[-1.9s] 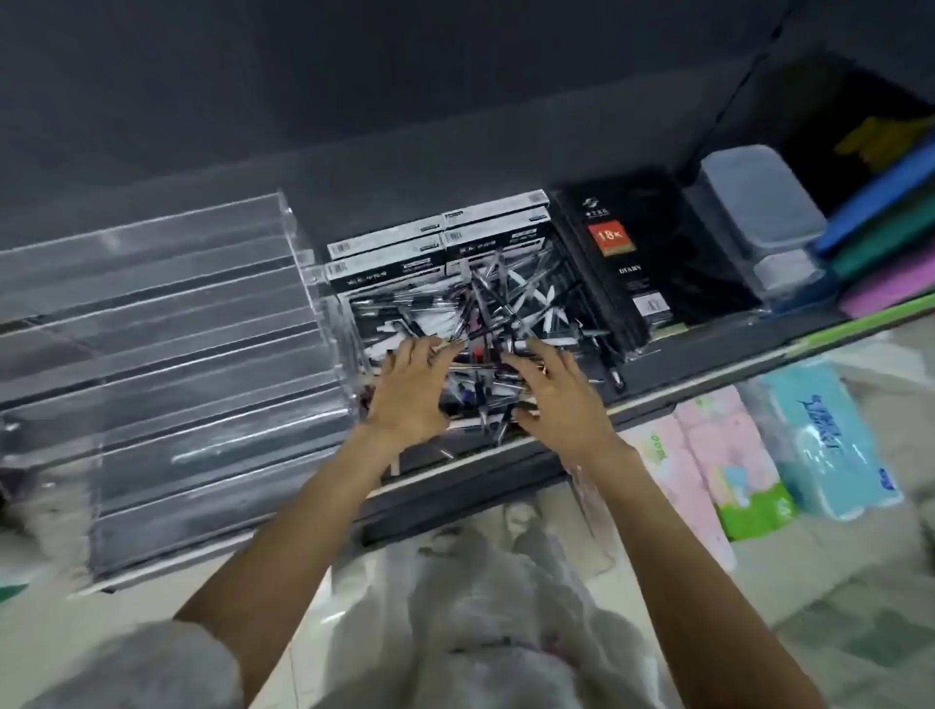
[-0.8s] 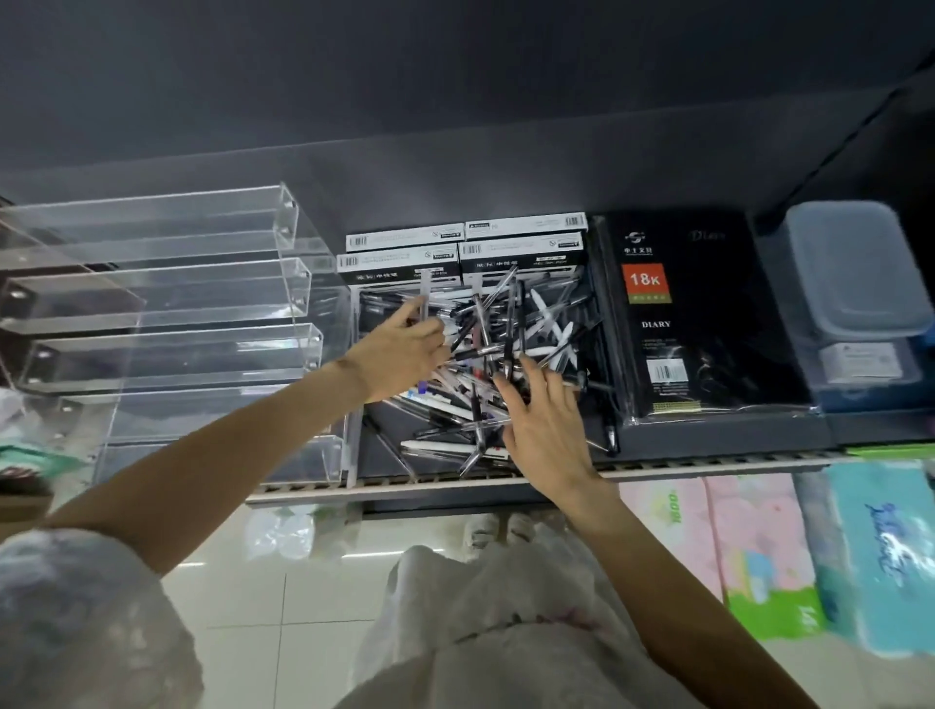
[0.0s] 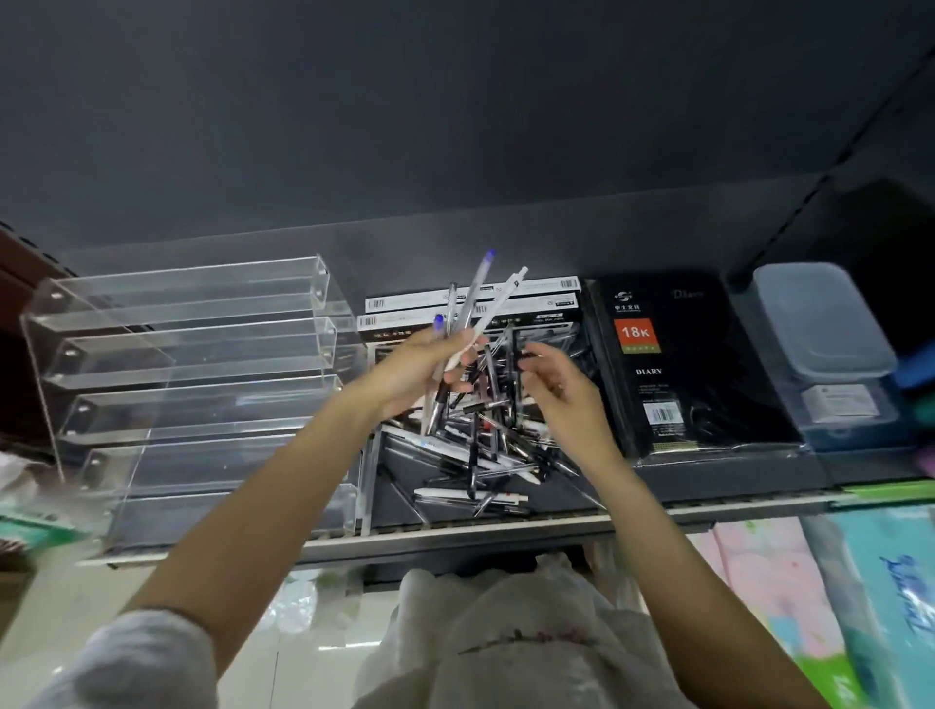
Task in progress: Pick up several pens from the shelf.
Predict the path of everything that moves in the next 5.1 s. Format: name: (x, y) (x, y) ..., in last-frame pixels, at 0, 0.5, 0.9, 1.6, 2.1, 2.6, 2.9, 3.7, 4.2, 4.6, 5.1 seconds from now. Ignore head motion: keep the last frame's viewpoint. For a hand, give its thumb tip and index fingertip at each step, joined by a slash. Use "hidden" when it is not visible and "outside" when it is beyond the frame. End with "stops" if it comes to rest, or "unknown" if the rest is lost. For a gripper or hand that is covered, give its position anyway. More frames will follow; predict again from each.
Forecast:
frosted pen with blue end: (467, 310) (511, 359) (502, 370) (445, 358) (433, 364) (423, 365) (423, 373) (544, 445) (525, 409) (514, 379) (515, 400)
frosted pen with blue end: (432, 373) (483, 441) (496, 453) (486, 430) (479, 424) (470, 415) (464, 420) (497, 446) (502, 455) (492, 431) (503, 429)
white retractable pen: (489, 314) (527, 370) (527, 391) (505, 343) (485, 374) (484, 373) (485, 380) (446, 393) (512, 445) (497, 402) (490, 413)
clear pen with black grip: (446, 358) (511, 443) (529, 450) (520, 429) (507, 423) (493, 404) (507, 407) (558, 401) (531, 371) (509, 368) (503, 383)
clear pen with black grip: hidden (498, 406) (497, 416) (495, 410) hidden hidden hidden hidden hidden (480, 364) (470, 376)
left hand: (476, 335)/(490, 346) (524, 390)/(549, 383) (527, 400)/(548, 382) (476, 368)/(492, 342) (469, 362)/(478, 343) (474, 370)/(476, 346) (475, 378)/(481, 352) (448, 380)/(470, 374) (533, 397)/(538, 399) (501, 376)/(522, 375) (499, 380)/(518, 372)
right hand: (521, 372)/(521, 340) (504, 313)/(495, 334) (490, 363)/(492, 364) (526, 355)/(535, 347) (518, 410)/(535, 399) (519, 401)/(507, 414) (500, 408)/(504, 402) (555, 411)/(557, 408) (525, 380)/(529, 370) (503, 349)/(499, 340) (495, 373)/(486, 356)

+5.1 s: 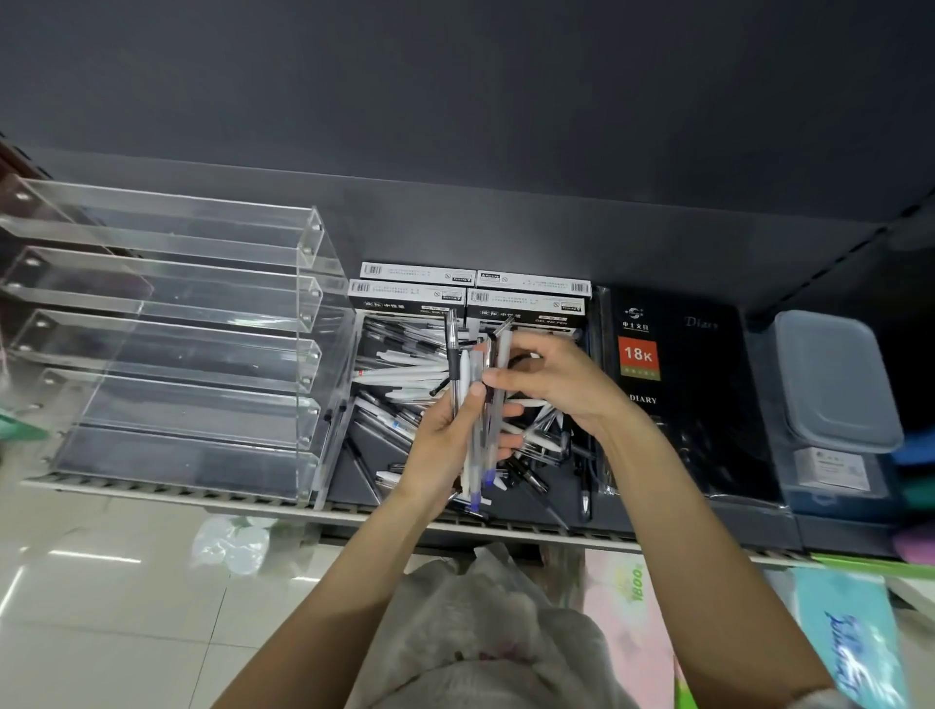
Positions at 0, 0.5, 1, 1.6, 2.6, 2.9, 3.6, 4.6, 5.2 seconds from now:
frosted pen with blue end: (497, 403) (457, 439) (354, 453) (55, 368) (77, 232) stops
frosted pen with blue end: (476, 436) (441, 459) (345, 472) (49, 373) outside (8, 338) (95, 323) (49, 309) (71, 325)
white retractable pen: (466, 417) (439, 417) (323, 439) (50, 382) outside outside (89, 319) (37, 308) (62, 324)
clear pen with black grip: (486, 387) (439, 380) (331, 423) outside outside outside (156, 193) hidden (87, 228)
clear pen with black grip: (453, 373) (385, 398) (314, 425) outside outside outside (35, 290) outside (182, 209)
left hand: (483, 384)/(505, 378) (462, 404)/(465, 435) (331, 414)/(354, 404) (43, 338)/(51, 323) outside outside (77, 270)/(96, 242) (13, 253)/(25, 218) (54, 275)/(61, 263)
right hand: (480, 377)/(474, 355) (429, 337)/(420, 338) (322, 388)/(335, 373) (69, 404)/(68, 400) (124, 216)/(107, 227) (22, 236)/(29, 233) (218, 215)/(199, 202) (21, 285)/(38, 280) (233, 217)/(233, 211)

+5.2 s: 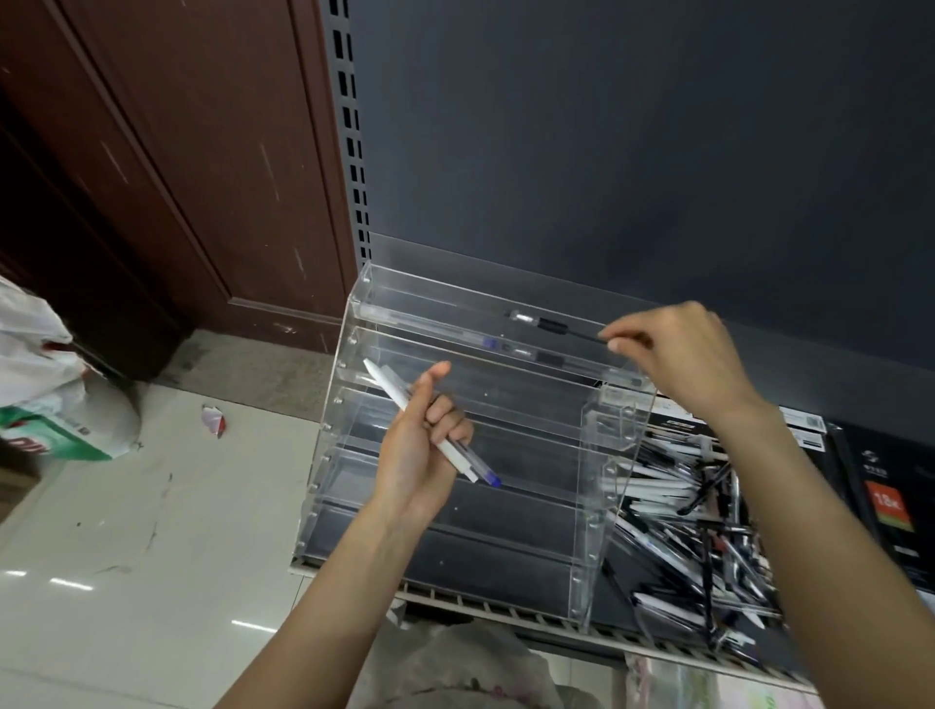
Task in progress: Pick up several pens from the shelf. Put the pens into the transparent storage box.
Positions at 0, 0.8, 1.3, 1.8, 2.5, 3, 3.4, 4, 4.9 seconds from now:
frosted pen with blue end: (441, 427) (433, 414) (439, 300) (428, 320) stops
white retractable pen: (421, 421) (414, 412) (378, 410) (377, 419) (461, 356) (424, 394) (422, 384) stops
clear pen with black grip: (567, 329) (562, 352) stops
left hand: (427, 373)/(451, 366) (425, 362)/(441, 341) (371, 362)/(408, 349) (373, 377)/(414, 379) (429, 371)/(421, 367) (409, 412)/(418, 384) (385, 414)/(417, 373) (681, 533)/(690, 524) (680, 508)/(680, 469)
right hand: (608, 342)/(600, 334) (462, 433)/(459, 416) (497, 298)/(482, 292) (474, 303)/(449, 313) (500, 379)/(496, 370) (445, 392)/(440, 387) (463, 410)/(460, 363) (728, 564)/(706, 535) (740, 580)/(751, 517)

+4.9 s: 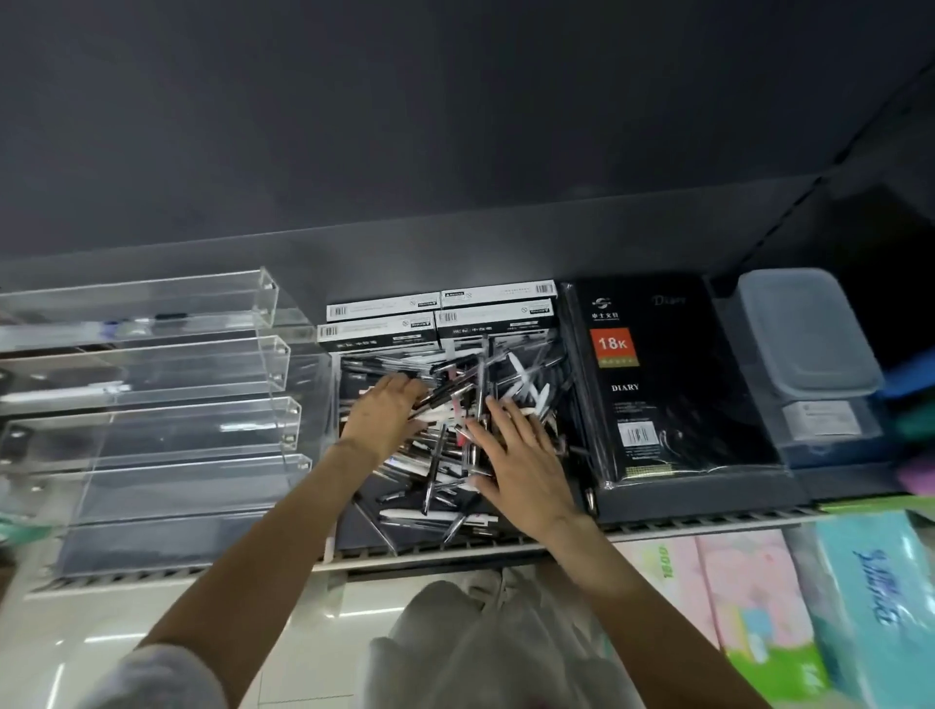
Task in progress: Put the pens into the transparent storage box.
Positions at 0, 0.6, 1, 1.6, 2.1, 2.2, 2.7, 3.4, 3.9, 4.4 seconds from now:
clear pen with black grip: hidden hidden (444, 298) (491, 295) (476, 357) (477, 357) (475, 388) (497, 279) (438, 336) (405, 362)
white pen with blue label: hidden hidden hidden (494, 334) (489, 389) (488, 390) (488, 402) (488, 293) (435, 352) (419, 390)
white retractable pen: hidden hidden hidden (449, 416) (455, 426) (456, 428) (463, 444) (433, 439) (448, 406) (403, 398)
clear pen with black cap: hidden hidden (408, 317) (447, 348) (450, 367) (454, 368) (454, 386) (395, 396) (395, 370) (378, 378)
left hand: (425, 418)/(425, 380) (439, 397)/(438, 368) (410, 325)/(403, 342) (477, 359)/(507, 359) (483, 371)/(513, 368) (488, 374)/(518, 369) (489, 389)/(517, 383) (419, 376)/(448, 349) (415, 341)/(451, 312) (406, 351)/(415, 316)
right hand: (470, 469)/(465, 407) (488, 468)/(485, 414) (494, 425)/(497, 373) (482, 286)/(479, 265) (461, 347)/(469, 348) (461, 344)/(464, 342) (461, 351)/(463, 335) (554, 265)/(552, 255) (482, 396)/(487, 394) (445, 448)/(460, 416)

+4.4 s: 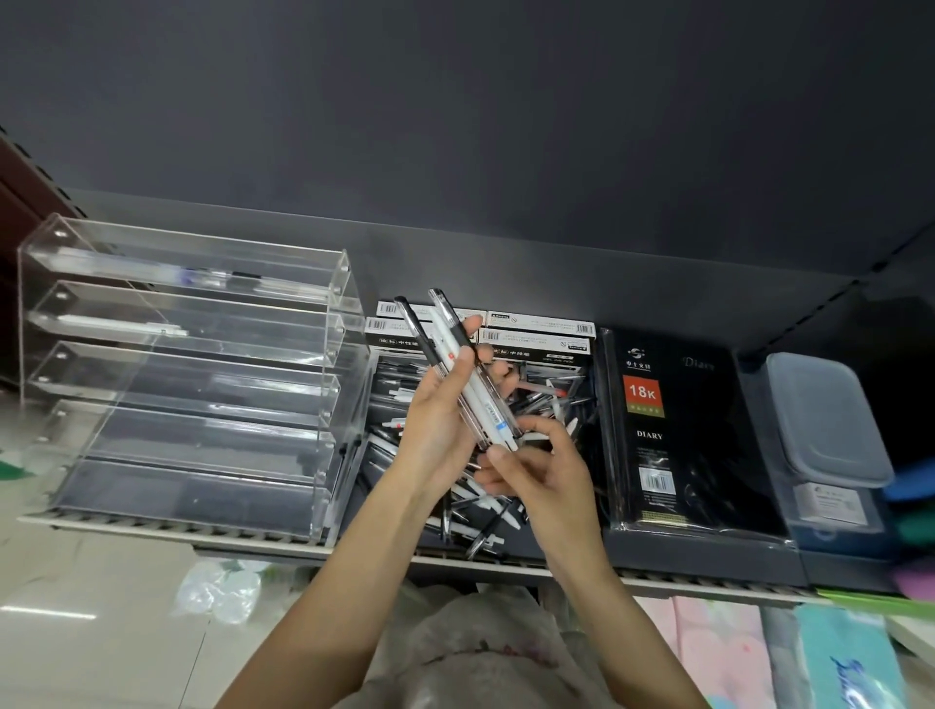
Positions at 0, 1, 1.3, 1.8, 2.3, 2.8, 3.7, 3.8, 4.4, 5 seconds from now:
clear pen with black grip: (470, 358) hidden hidden (345, 415) (163, 407) (274, 252) (257, 271) stops
white pen with blue label: (476, 387) (503, 422) (493, 432) (350, 440) (128, 429) (30, 377) (82, 286) (88, 288) (111, 305) (39, 303)
white retractable pen: (460, 392) (492, 458) (492, 476) (347, 449) (148, 439) (64, 389) (121, 308) (124, 309) (70, 367) (49, 353)
clear pen with black cap: (441, 368) (476, 430) (481, 440) (321, 444) (97, 444) (3, 384) (71, 304) (75, 305) (15, 362) outside
left hand: (473, 349)/(486, 319) (504, 413)/(528, 425) (518, 429)/(517, 448) (346, 413)/(357, 375) (140, 413)/(169, 381) (55, 356)/(45, 353) (113, 272)/(116, 256) (119, 274)/(122, 259) (48, 329)/(42, 323) (21, 315)/(27, 312)
right hand: (489, 447)/(506, 421) (479, 382)/(506, 369) (471, 385)/(491, 354) (389, 469)/(391, 463) (180, 449)/(174, 448) (281, 253)/(286, 248) (121, 319)/(140, 313) (127, 324)/(144, 314) (165, 313)/(160, 308) (57, 378)/(60, 371)

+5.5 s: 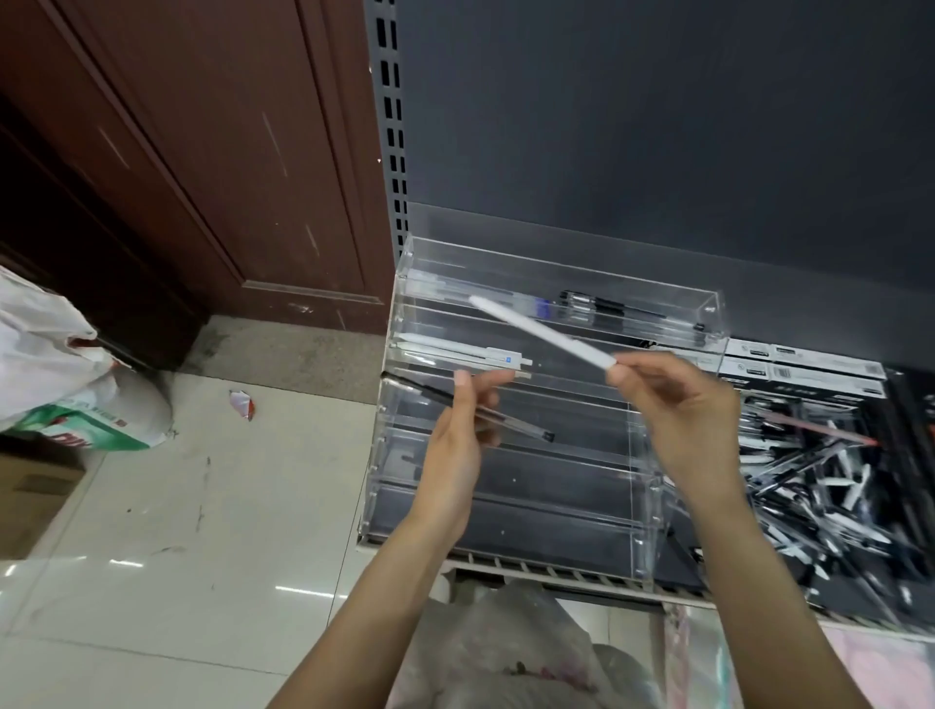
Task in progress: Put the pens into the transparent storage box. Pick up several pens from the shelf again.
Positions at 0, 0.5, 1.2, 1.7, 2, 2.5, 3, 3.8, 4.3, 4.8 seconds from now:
white retractable pen: (544, 333) (492, 318) (460, 336) (434, 333) stops
clear pen with black cap: (467, 406) (410, 431) (429, 424) (561, 339) (656, 293) (624, 298) stops
small bunch of translucent pens: hidden hidden hidden hidden hidden hidden hidden hidden (684, 484) (724, 477)
left hand: (463, 377)/(516, 377) (433, 405)/(445, 422) (452, 400)/(460, 410) (601, 325)/(596, 340) (597, 311)/(572, 290) (588, 312)/(561, 297) (776, 459)/(783, 434) (707, 539)/(684, 470) (679, 492)/(665, 436) (720, 476)/(710, 426)
right hand: (608, 375)/(611, 354) (561, 334)/(557, 322) (546, 372)/(529, 370) (635, 363)/(631, 347) (726, 308)/(726, 300) (702, 337)/(679, 329) (807, 538)/(815, 506) (729, 580)/(720, 498) (730, 543)/(734, 479) (737, 541)/(735, 481)

